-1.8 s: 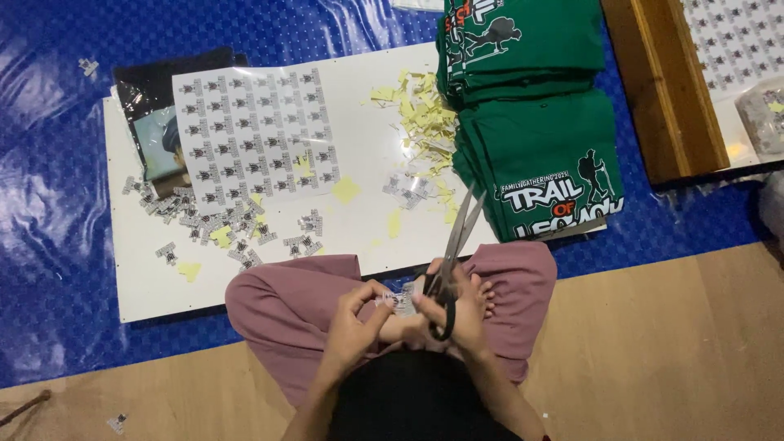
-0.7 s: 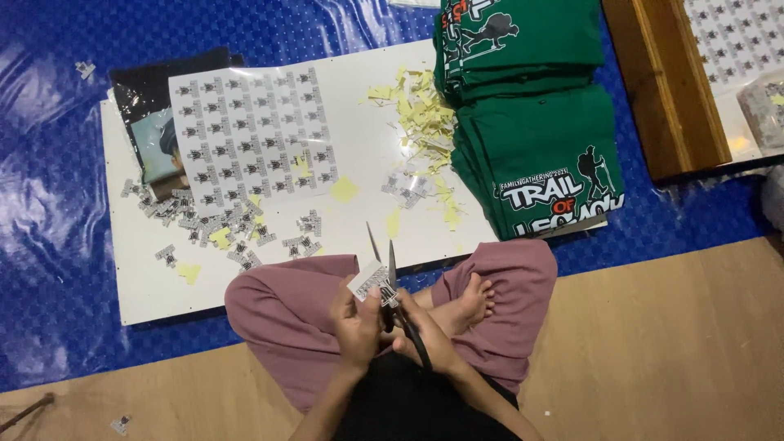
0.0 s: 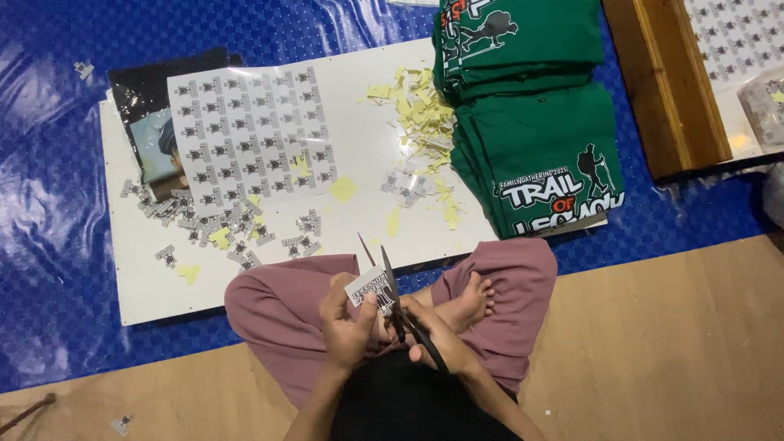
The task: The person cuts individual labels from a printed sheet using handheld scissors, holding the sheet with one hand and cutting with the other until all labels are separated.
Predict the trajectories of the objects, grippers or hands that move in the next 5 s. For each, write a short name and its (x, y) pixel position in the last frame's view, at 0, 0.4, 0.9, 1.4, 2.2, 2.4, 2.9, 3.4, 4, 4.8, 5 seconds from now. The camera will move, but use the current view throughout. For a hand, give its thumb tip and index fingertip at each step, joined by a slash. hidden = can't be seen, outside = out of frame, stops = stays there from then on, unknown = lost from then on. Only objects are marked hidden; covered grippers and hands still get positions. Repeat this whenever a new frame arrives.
left hand: (370, 291)/(369, 297) (372, 291)/(371, 297) (370, 293)/(370, 297) (372, 293)/(371, 301) (384, 299)/(381, 310) (387, 301)/(382, 313) (382, 301)/(381, 311) (375, 302)/(375, 309) (368, 302)/(372, 300) (373, 305)/(373, 313) (368, 303)/(372, 303)
right hand: (417, 355)/(382, 315) (418, 354)/(380, 309) (418, 355)/(377, 310) (421, 354)/(379, 307) (420, 353)/(384, 298) (419, 354)/(378, 304) (421, 356)/(378, 306) (422, 363)/(373, 312) (418, 364)/(373, 318) stops

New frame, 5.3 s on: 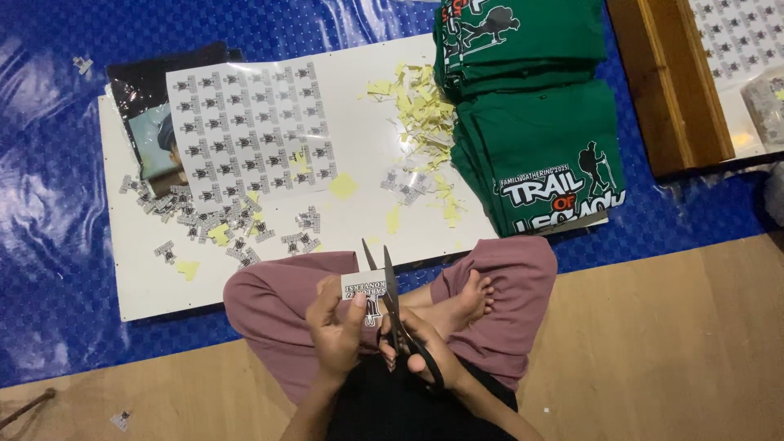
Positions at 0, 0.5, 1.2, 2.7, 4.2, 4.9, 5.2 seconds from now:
black-handled scissors: (392, 306) (391, 309) (390, 315) (395, 306) (391, 309) (391, 279) (390, 278)
small white label with black logo: (365, 293) (362, 291) (359, 288) (377, 300) (363, 298) (374, 264) (372, 263)
left hand: (360, 294)/(366, 289) (355, 292)/(361, 298) (352, 291)/(349, 302) (380, 303)/(378, 314) (361, 298)/(361, 308) (371, 269)/(369, 262) (371, 269)/(369, 260)
right hand: (421, 365)/(385, 337) (417, 366)/(384, 338) (419, 367)/(385, 341) (416, 364)/(375, 326) (416, 365)/(384, 338) (403, 324)/(380, 305) (401, 322)/(378, 304)

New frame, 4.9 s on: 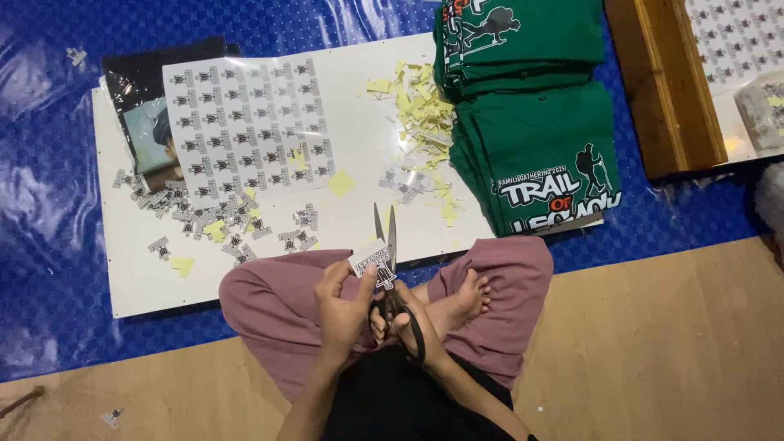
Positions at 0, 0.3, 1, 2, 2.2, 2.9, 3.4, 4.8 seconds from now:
black-handled scissors: (391, 277) (390, 276) (388, 271) (433, 207) (426, 220) (378, 273) (382, 267) (394, 273)
small white label with black logo: (374, 262) (372, 261) (363, 256) (394, 225) (383, 241) (350, 240) (359, 244) (369, 250)
left hand: (371, 267)/(369, 260) (370, 267)/(369, 258) (366, 259)/(361, 263) (391, 235)/(388, 241) (390, 239)/(386, 251) (355, 246)/(365, 258) (363, 251)/(372, 257) (378, 252)/(374, 265)
right hand: (403, 322)/(379, 303) (401, 320)/(377, 302) (397, 315)/(375, 294) (404, 228)/(416, 212) (399, 244)/(410, 228) (368, 308)/(364, 288) (378, 305)/(372, 290) (411, 319)/(384, 295)

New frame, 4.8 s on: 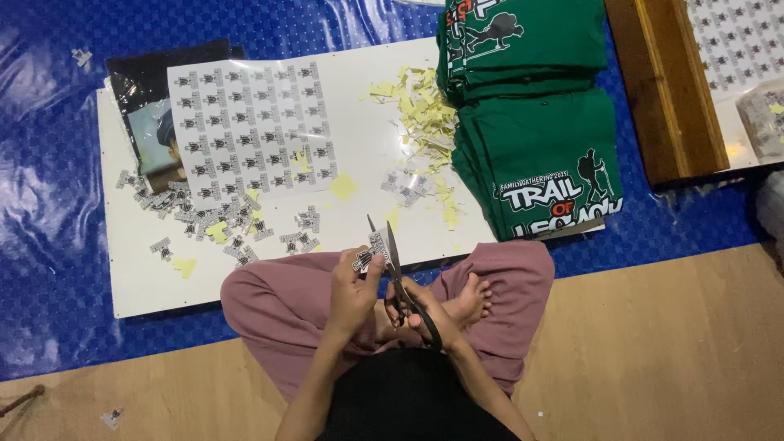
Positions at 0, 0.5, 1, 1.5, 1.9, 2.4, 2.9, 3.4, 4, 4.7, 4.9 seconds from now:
right hand: (413, 322)/(385, 298) (415, 322)/(384, 299) (412, 320)/(381, 297) (417, 326)/(384, 302) (418, 327)/(388, 304) (418, 328)/(379, 308) (417, 333)/(382, 309) stops

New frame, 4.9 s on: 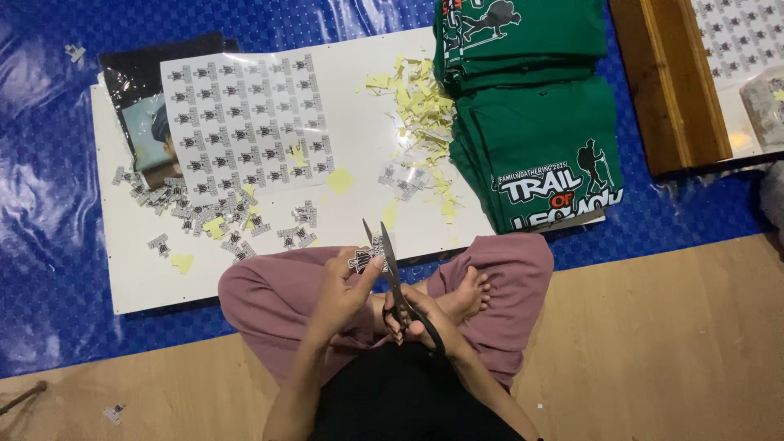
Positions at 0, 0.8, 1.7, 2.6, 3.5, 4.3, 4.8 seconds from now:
black-handled scissors: (393, 281) (391, 277) (394, 280) (393, 275) (393, 273) (429, 248) (429, 236)
right hand: (415, 330)/(385, 306) (405, 327)/(377, 304) (416, 333)/(382, 303) (415, 324)/(382, 299) (409, 323)/(379, 301) (409, 285)/(403, 250) (398, 260)/(410, 243)

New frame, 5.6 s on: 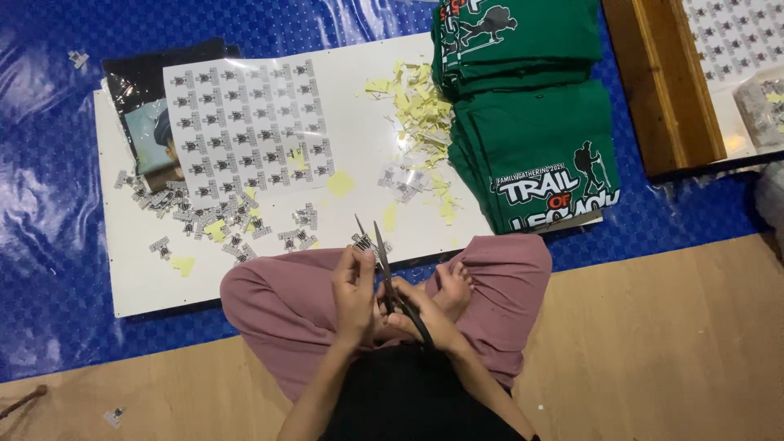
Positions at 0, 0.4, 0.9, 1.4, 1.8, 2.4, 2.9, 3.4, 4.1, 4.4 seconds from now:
small white label with black logo: (365, 246) (369, 249) (369, 250) (370, 250) (370, 250) (370, 251) (377, 253) (374, 262) (379, 268) (382, 267)
left hand: (366, 251)/(369, 272) (370, 263)/(374, 272) (372, 264)/(373, 274) (373, 263)/(375, 274) (373, 264)/(374, 275) (372, 265)/(375, 277) (372, 267)/(372, 278) (386, 270)/(380, 282) (389, 271)/(377, 282) (395, 270)/(382, 289)
right hand: (380, 317)/(375, 295) (383, 314)/(376, 298) (390, 319)/(377, 299) (393, 315)/(379, 294) (392, 312)/(380, 295) (407, 315)/(383, 296) (415, 325)/(387, 301) (416, 320)/(389, 295) (409, 325)/(384, 266) (406, 322)/(387, 264)

